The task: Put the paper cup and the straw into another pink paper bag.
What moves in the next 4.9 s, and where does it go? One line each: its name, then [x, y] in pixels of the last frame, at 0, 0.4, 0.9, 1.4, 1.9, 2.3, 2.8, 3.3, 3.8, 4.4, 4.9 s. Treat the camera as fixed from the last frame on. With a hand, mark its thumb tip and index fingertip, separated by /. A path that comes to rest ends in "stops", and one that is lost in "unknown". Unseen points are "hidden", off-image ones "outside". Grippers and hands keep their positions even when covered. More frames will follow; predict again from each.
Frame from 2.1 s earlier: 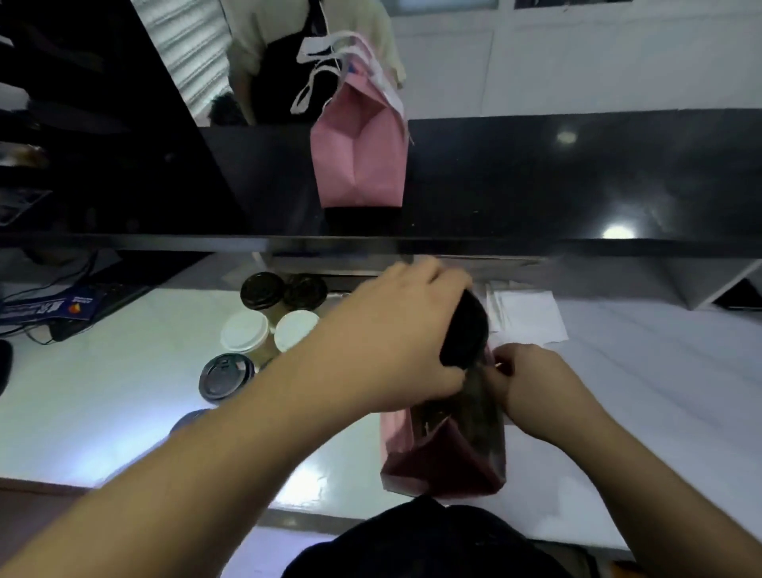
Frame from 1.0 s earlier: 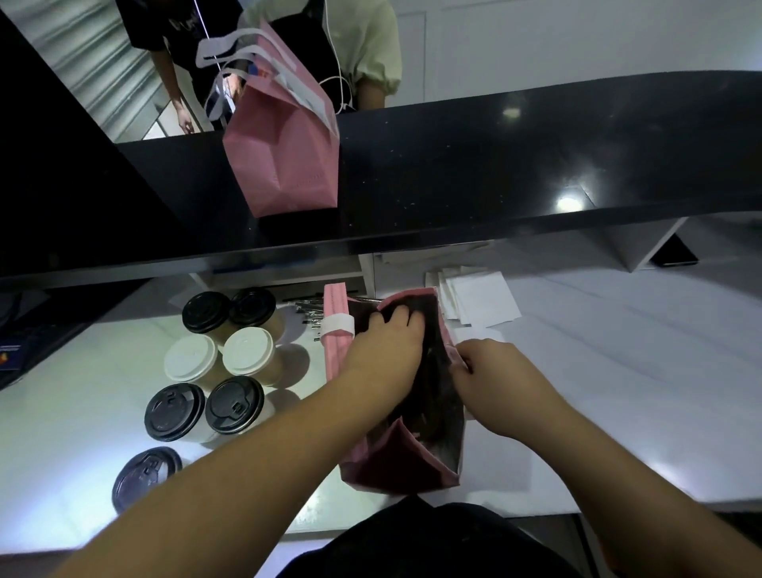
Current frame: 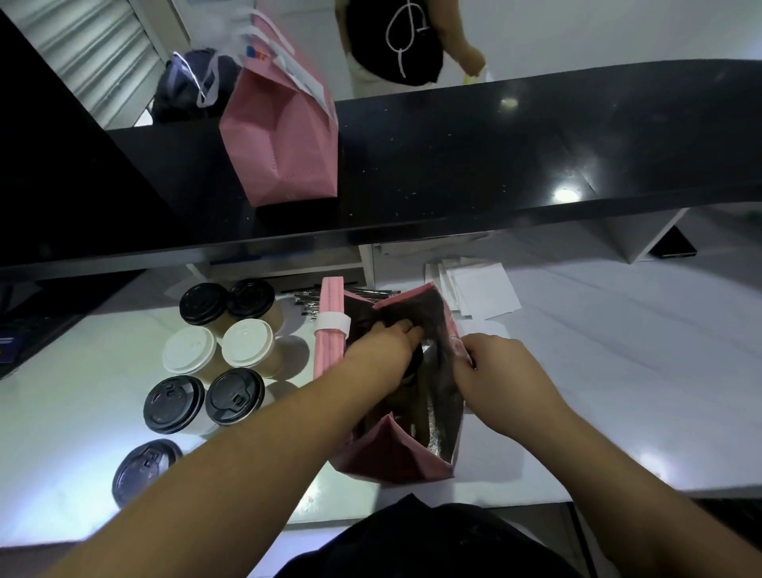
pink patterned bag with white handles: [396, 403] [391, 398] [394, 397] [392, 396] [392, 406] [403, 414] [392, 404] [388, 396] [399, 392] [421, 387] [418, 378]
white paper cup with black lid: [145, 472] [145, 472] [149, 468] [138, 470] [285, 317] [416, 376] [414, 417] [412, 421] [421, 400] stops
left hand: [390, 373]/[415, 331] [375, 300]/[381, 283] [188, 470]/[136, 440] [164, 482]/[115, 451] [317, 356]/[289, 235] [409, 402]/[431, 333] [374, 403]/[424, 376] [386, 400]/[420, 389] [373, 364]/[390, 343] [324, 295]/[334, 349] [322, 333]/[333, 334]
right hand: [461, 345]/[467, 376] [447, 343]/[453, 374] [428, 349]/[440, 372] [430, 349]/[442, 377] [430, 355]/[442, 376] [458, 350]/[467, 377] [460, 356]/[471, 380] [456, 362]/[468, 386] [468, 348]/[483, 380] [484, 347]/[494, 378] [480, 339]/[492, 376]

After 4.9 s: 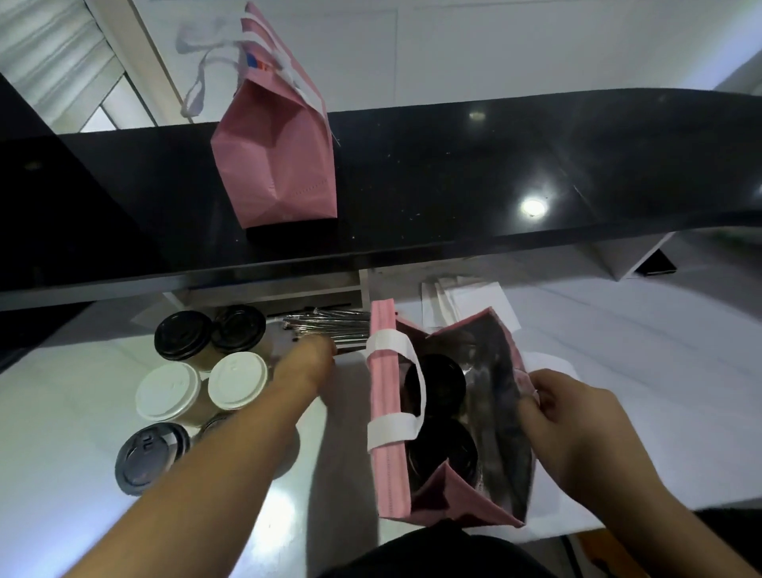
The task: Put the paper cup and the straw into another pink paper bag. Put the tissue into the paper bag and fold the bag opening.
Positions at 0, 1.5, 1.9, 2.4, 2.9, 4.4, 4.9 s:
pink patterned bag with white handles: [448, 423] [453, 419] [453, 425] [478, 433] [467, 434] [424, 394] [419, 377]
wrapped straw: hidden [321, 324] [471, 360] hidden hidden hidden hidden
left hand: [321, 363]/[332, 363] [304, 366]/[304, 375] [445, 383]/[450, 377] [457, 349]/[453, 343] [437, 430]/[406, 368] [371, 333]/[381, 328] [372, 306]/[379, 304]
right hand: [515, 379]/[527, 418] [507, 377]/[515, 406] [518, 378]/[530, 409] [513, 387]/[523, 377] [479, 331]/[468, 308] [487, 346]/[484, 322] [481, 331]/[473, 316]

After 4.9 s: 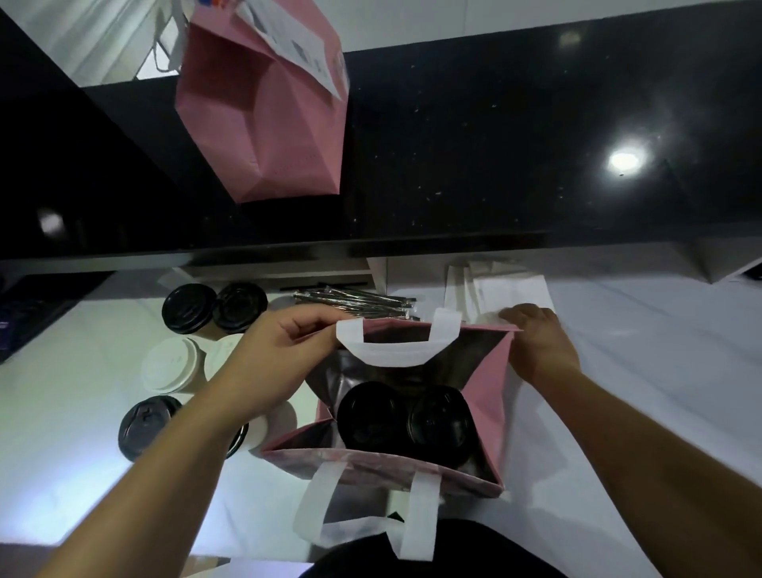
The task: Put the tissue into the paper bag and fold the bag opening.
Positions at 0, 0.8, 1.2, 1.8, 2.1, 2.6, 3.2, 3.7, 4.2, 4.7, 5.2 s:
pink patterned bag with white handles: [393, 415] [396, 409] [397, 419] [393, 432] [387, 429] [378, 442] [389, 446] [396, 447] stops
white tissue: [514, 294] [512, 301] [552, 304] [395, 396] [364, 412] [376, 432] [395, 428] hidden hidden hidden hidden
left hand: [346, 323]/[360, 317] [349, 324]/[365, 318] [350, 315]/[364, 315] [355, 297]/[369, 305] [354, 303]/[370, 310] [358, 327]/[365, 323] [305, 471]/[325, 415] [322, 418]/[302, 369] [330, 408]/[322, 394] [327, 406]/[337, 387] [337, 408]/[353, 395]
right hand: [509, 333]/[503, 313] [543, 297]/[539, 317] [595, 281]/[581, 276] [415, 386]/[384, 366] [387, 412]/[376, 401] [404, 408]/[367, 396] [472, 490]/[465, 419] [481, 425]/[462, 428] [481, 410]/[477, 367] [482, 409]/[490, 397] [484, 422]/[490, 387]

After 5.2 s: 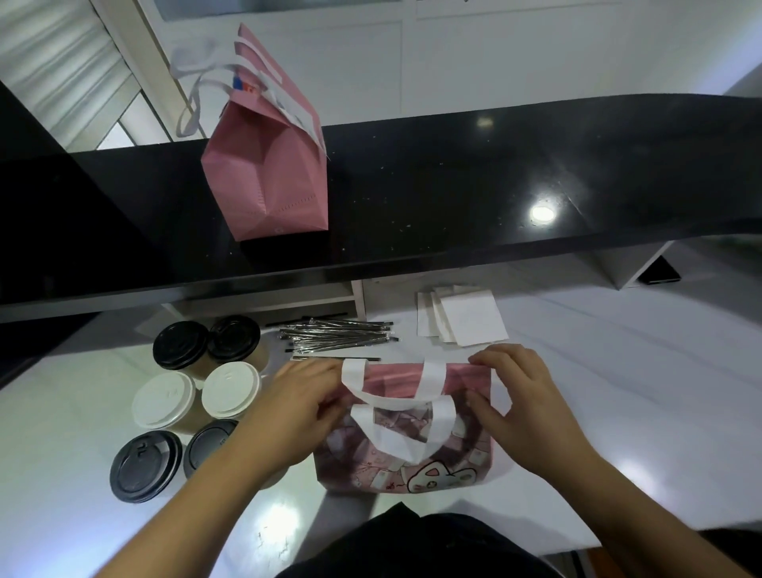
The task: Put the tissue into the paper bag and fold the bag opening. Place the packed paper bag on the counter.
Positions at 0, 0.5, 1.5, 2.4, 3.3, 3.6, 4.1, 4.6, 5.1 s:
pink patterned bag with white handles: [404, 427] [406, 435] [409, 423] [432, 420] [432, 172] [393, 151] [377, 152] [372, 139] [378, 142]
left hand: [344, 405]/[358, 388] [381, 383]/[389, 378] [326, 390]/[333, 380] [320, 374]/[316, 367] [410, 180]/[393, 133] [380, 159]/[357, 112] [368, 170]/[336, 116] [394, 193]/[365, 145] [528, 307]/[513, 260]
right hand: [469, 398]/[471, 366] [442, 393]/[446, 391] [481, 383]/[478, 380] [470, 371]/[457, 377] [471, 20]/[478, 33] [418, 32]/[419, 38] [381, 28]/[388, 52] [413, 85]/[425, 83] [576, 294]/[585, 261]

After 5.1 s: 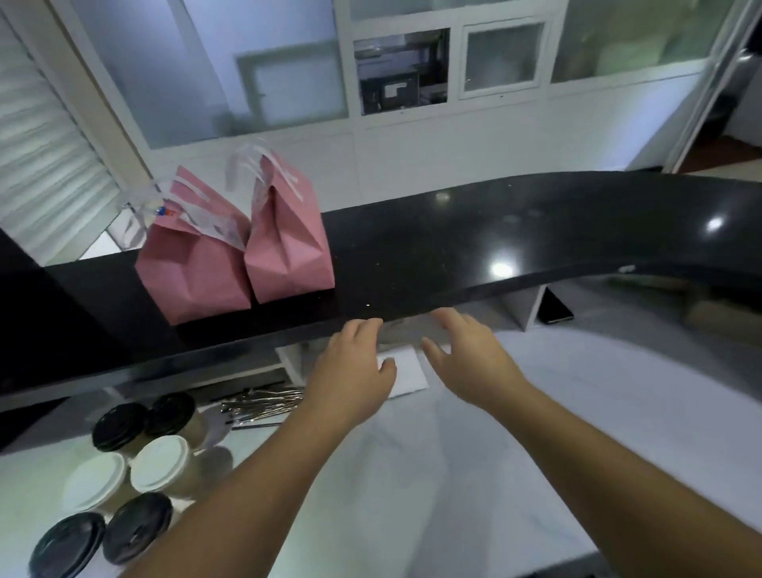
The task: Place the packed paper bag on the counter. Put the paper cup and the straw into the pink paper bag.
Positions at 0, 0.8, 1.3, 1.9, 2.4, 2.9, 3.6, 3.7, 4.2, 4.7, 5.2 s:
pink bag with white handles: hidden hidden hidden hidden hidden hidden outside outside outside [369, 525] [327, 480]
left hand: [388, 353]/[378, 317] outside unknown
right hand: [423, 338]/[435, 312] outside unknown

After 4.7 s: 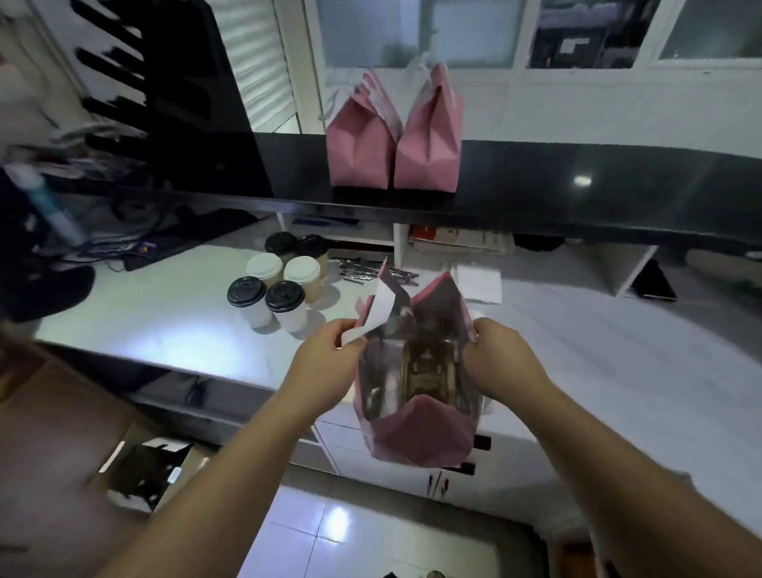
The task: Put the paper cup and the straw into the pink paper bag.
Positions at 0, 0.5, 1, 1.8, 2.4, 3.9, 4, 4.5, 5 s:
pink bag with white handles: [417, 372] [394, 340] [405, 353] [396, 358] [388, 369] [391, 355] [392, 356] [402, 355] [397, 359]
white paper cup with black lid: [287, 305] [287, 305] [287, 305] [291, 302] [352, 198] [374, 280] stops
white paper cup with black lid: [250, 300] [250, 300] [250, 300] [250, 300] [250, 300] [250, 300] [250, 300] [254, 298] [315, 199]
left hand: [360, 330]/[367, 323] [332, 270]/[340, 263] [324, 268]/[329, 254] [297, 308]/[287, 286] [348, 216]/[353, 167] [351, 219]/[362, 212] [308, 242]/[309, 230] [261, 296]/[242, 287] [312, 203]/[301, 157]
right hand: [471, 340]/[464, 344] [418, 282]/[416, 287] [393, 275]/[402, 285] [391, 274]/[392, 291] [386, 275]/[391, 287] [403, 280]/[400, 291] [401, 280]/[399, 292] [395, 281]/[396, 295] [393, 280]/[393, 294]

